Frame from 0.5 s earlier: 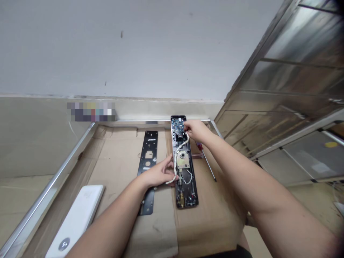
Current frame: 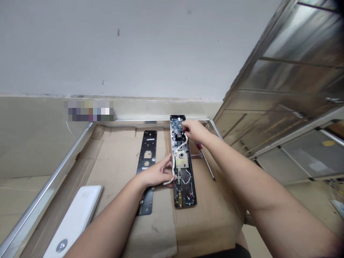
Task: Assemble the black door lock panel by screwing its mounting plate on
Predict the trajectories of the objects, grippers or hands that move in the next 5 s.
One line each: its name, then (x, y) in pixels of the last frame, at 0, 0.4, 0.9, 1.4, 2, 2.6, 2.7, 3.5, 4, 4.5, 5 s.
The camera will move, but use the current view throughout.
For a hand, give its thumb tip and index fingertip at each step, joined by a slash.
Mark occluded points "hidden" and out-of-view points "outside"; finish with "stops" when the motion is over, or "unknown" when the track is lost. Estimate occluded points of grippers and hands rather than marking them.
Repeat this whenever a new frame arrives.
black mounting plate: (146, 168) (146, 168) (146, 168) (146, 168) (146, 168) (146, 170) (146, 170) (141, 170) (140, 179) (135, 174) (162, 178)
left hand: (178, 178)/(176, 152) (177, 179)/(176, 152) (176, 179)/(176, 153) (168, 166)/(166, 158) (159, 154)/(158, 154) (156, 165)/(142, 152) (155, 165)/(142, 152) (147, 149)/(143, 148) (148, 155)/(147, 152) (150, 151)/(148, 152) (165, 155)/(166, 149)
right hand: (187, 132)/(186, 133) (188, 132)/(187, 132) (188, 133)/(185, 133) (185, 150)/(182, 146) (182, 148)/(182, 150) (184, 143)/(185, 143) (184, 142)/(185, 143) (182, 144)/(185, 145) (181, 145)/(183, 145) stops

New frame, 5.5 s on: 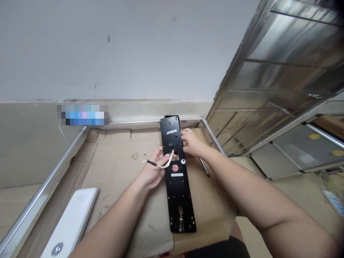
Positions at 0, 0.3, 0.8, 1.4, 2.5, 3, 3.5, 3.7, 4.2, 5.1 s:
black mounting plate: (176, 171) (178, 174) (177, 172) (179, 171) (178, 165) (177, 166) (176, 161) (177, 160) stops
left hand: (172, 155)/(168, 151) (174, 157)/(170, 153) (174, 156)/(169, 151) (175, 166)/(170, 150) (168, 161)/(164, 148) (175, 163)/(168, 148) (174, 162)/(167, 148) (174, 162)/(169, 150) (176, 161)/(172, 154) (178, 164)/(174, 154)
right hand: (177, 148)/(176, 147) (187, 135)/(184, 130) (175, 149)/(170, 147) (175, 144)/(173, 144) (176, 144)/(173, 144) (174, 144)/(171, 145) (175, 138)/(172, 139) (175, 138)/(172, 139) (175, 136)/(172, 137) (174, 137)/(173, 132)

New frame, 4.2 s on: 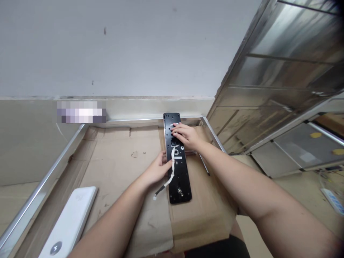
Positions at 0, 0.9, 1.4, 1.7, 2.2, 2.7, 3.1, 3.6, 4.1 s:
black door lock panel with circuit board: (177, 157) (177, 157) (176, 159) (177, 164) (177, 165) (177, 174) (178, 178) stops
black mounting plate: (177, 157) (177, 157) (176, 159) (177, 164) (177, 165) (177, 174) (178, 179) stops
screwdriver with purple and red handle: (203, 160) (203, 160) (203, 160) (203, 160) (203, 160) (203, 160) (203, 160) (196, 146) (198, 149)
left hand: (176, 160)/(172, 152) (178, 163)/(174, 153) (178, 172)/(173, 155) (179, 179)/(177, 159) (176, 168)/(175, 158) (176, 180)/(179, 167) (176, 182)/(178, 177) (175, 177)/(177, 170) (141, 156)/(139, 153)
right hand: (175, 134)/(172, 135) (174, 135)/(173, 130) (173, 139)/(176, 129) (179, 148)/(174, 135) (178, 153)/(175, 141) (177, 146)/(175, 147) (177, 148)/(175, 148) (185, 138)/(187, 134) (193, 140)/(191, 134)

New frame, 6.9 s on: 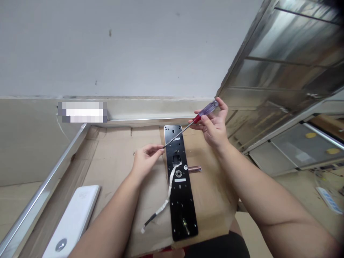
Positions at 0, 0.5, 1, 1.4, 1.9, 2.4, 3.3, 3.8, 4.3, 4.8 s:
screwdriver with purple and red handle: (195, 120) (194, 122) (188, 102) (181, 101) (169, 99) (170, 99) (169, 99) (172, 99) (169, 96) (168, 96)
small screw: (164, 148) (162, 146) (166, 127) stops
left hand: (165, 151)/(164, 148) (164, 150)/(160, 142) (173, 154)/(165, 142) stops
right hand: (203, 117)/(216, 100) (199, 117)/(222, 98) (185, 102)/(210, 69) (178, 102)/(198, 68) (171, 99)/(176, 63) (173, 86)/(176, 72) (171, 75)/(179, 74) (172, 72)/(178, 73) (170, 65)/(176, 74) (167, 69)/(174, 74)

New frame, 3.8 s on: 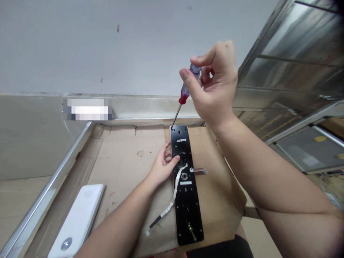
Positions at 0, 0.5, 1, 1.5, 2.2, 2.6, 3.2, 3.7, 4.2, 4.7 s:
black door lock panel with circuit board: (185, 180) (185, 180) (185, 180) (184, 180) (185, 180) (185, 180) (185, 180) (184, 181) (182, 167) (178, 152)
black mounting plate: (185, 181) (185, 181) (185, 180) (184, 181) (185, 181) (185, 181) (185, 181) (184, 182) (182, 168) (178, 152)
screwdriver with purple and red handle: (183, 99) (180, 96) (179, 96) (184, 98) (180, 98) (180, 97) (182, 99) (209, 85) (220, 126) (215, 130)
small screw: (172, 128) (172, 128) (172, 128) (172, 128) (172, 128) (173, 128) (173, 129) (172, 114) stops
left hand: (180, 156)/(171, 143) (179, 156)/(171, 142) (180, 156)/(171, 142) (180, 156)/(171, 142) (180, 156)/(171, 142) (180, 156)/(170, 142) (179, 155)/(171, 142) (180, 158)/(174, 147) (178, 147)/(178, 145) (175, 135)/(174, 134)
right hand: (187, 70)/(191, 72) (184, 62)/(189, 72) (181, 67)/(187, 72) (188, 66)/(198, 72) (182, 68)/(194, 74) (183, 70)/(195, 75) (180, 78)/(198, 76) (215, 79)/(248, 46) (229, 119)/(241, 114) (221, 120)/(233, 113)

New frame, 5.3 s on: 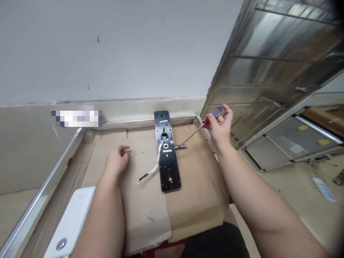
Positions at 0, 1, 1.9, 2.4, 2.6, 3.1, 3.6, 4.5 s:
screwdriver with purple and red handle: (204, 123) (204, 121) (196, 124) (195, 125) (195, 124) (196, 124) (210, 125) (186, 150)
small screw: (130, 149) (154, 147) (164, 151) (162, 151) (162, 151) (163, 153) (175, 155) (176, 164)
left hand: (129, 154)/(130, 149) (155, 149)/(154, 148) (164, 153)/(162, 150) (162, 153)/(160, 150) (162, 153)/(160, 151) (165, 156)/(161, 153) (173, 168)/(168, 150) (168, 162)/(159, 147)
right hand: (209, 116)/(222, 107) (212, 114)/(227, 105) (203, 117)/(217, 108) (201, 118)/(215, 109) (200, 118)/(214, 110) (203, 120)/(216, 106) (212, 124)/(238, 98) (191, 161)/(200, 135)

